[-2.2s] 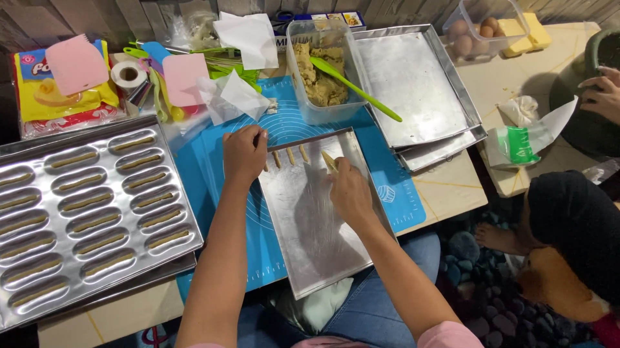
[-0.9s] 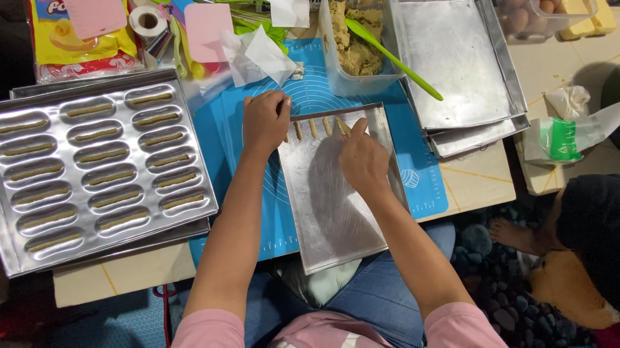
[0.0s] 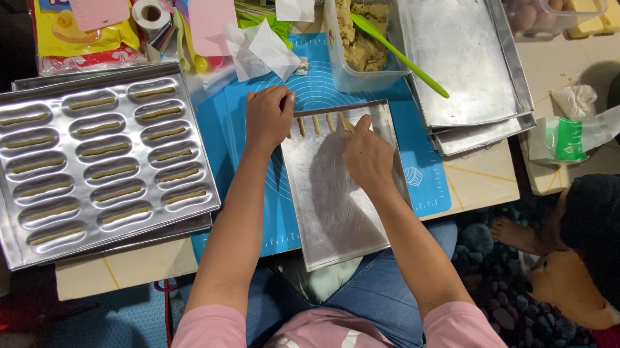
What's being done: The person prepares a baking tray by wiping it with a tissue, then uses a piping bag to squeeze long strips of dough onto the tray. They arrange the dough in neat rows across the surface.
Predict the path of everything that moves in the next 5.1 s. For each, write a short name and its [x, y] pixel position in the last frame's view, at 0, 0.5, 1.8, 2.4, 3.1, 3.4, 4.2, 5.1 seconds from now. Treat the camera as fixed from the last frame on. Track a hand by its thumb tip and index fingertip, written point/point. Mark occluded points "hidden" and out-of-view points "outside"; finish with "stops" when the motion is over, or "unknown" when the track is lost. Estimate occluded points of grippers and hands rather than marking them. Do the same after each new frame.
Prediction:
piping bag filled with dough: [351, 129] [350, 130] [353, 138] [353, 140] [352, 142] [364, 154] [369, 197] [360, 151]
left hand: [292, 92]/[291, 107] [292, 91]/[290, 108] [292, 91]/[290, 108] [292, 92]/[290, 107] [292, 92]/[289, 109] [292, 92]/[290, 109] [305, 110]/[296, 124] [299, 110]/[298, 118]
right hand: [347, 132]/[359, 131] [347, 134]/[357, 135] [347, 140]/[357, 142] [349, 142]/[358, 145] [345, 147]/[357, 148] [348, 163]/[368, 150] [354, 210]/[379, 180] [353, 157]/[363, 145]

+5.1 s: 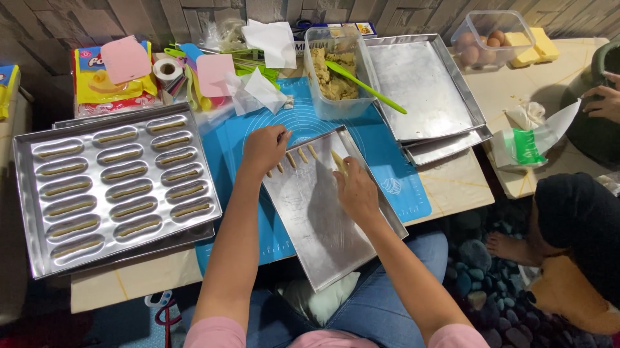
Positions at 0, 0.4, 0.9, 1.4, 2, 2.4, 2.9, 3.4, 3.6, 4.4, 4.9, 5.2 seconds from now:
piping bag filled with dough: [342, 166] [334, 155] [332, 155] [332, 155] [331, 155] [332, 157] [334, 159] [333, 159] [334, 160] [336, 163] [346, 167] [352, 178]
right hand: [336, 172]/[344, 161] [329, 161]/[337, 157] [327, 160]/[337, 159] [327, 159]/[337, 159] [327, 160]/[337, 159] [328, 162]/[339, 161] [331, 164]/[342, 164] [331, 164]/[341, 165] [332, 165]/[342, 166] [335, 168]/[343, 169] [339, 169]/[348, 167] [336, 195]/[352, 166]

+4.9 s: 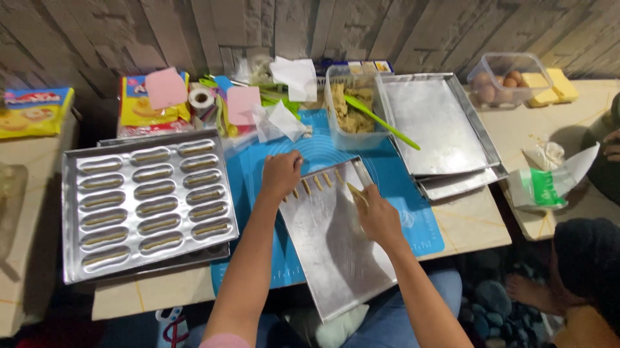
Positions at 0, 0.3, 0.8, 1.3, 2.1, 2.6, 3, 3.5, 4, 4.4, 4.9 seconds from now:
piping bag filled with dough: [360, 198] [366, 209] [372, 213] [361, 217] [358, 228] stops
right hand: [354, 200]/[363, 198] [350, 226]/[367, 198] [359, 224]/[375, 199] [338, 236]/[364, 205] [349, 242]/[359, 219] [355, 242]/[359, 221] [357, 247]/[361, 218] [351, 245]/[363, 217] [347, 240]/[355, 227] [351, 239]/[358, 227] [352, 236]/[362, 223]

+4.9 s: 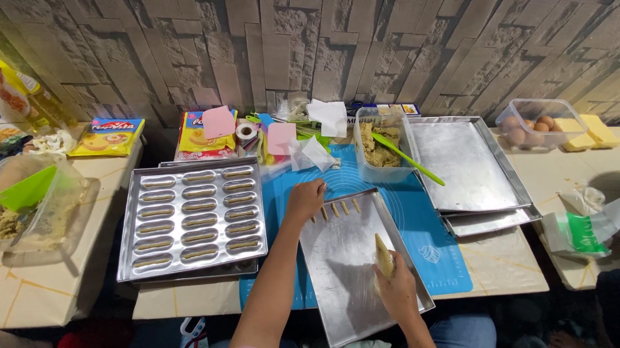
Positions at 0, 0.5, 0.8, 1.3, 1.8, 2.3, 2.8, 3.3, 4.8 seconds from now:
piping bag filled with dough: [385, 259] [377, 214] [374, 210] [372, 208] [372, 207] [372, 206] [372, 206] stops
left hand: [325, 186]/[322, 197] [329, 187]/[328, 192] stops
right hand: [374, 266]/[384, 255] [370, 226]/[382, 220] [370, 217]/[380, 218] [369, 217]/[379, 219] [370, 215]/[378, 219] [374, 216]/[379, 217] [373, 216]/[379, 216] [373, 217]/[378, 218] [378, 223]/[381, 221]

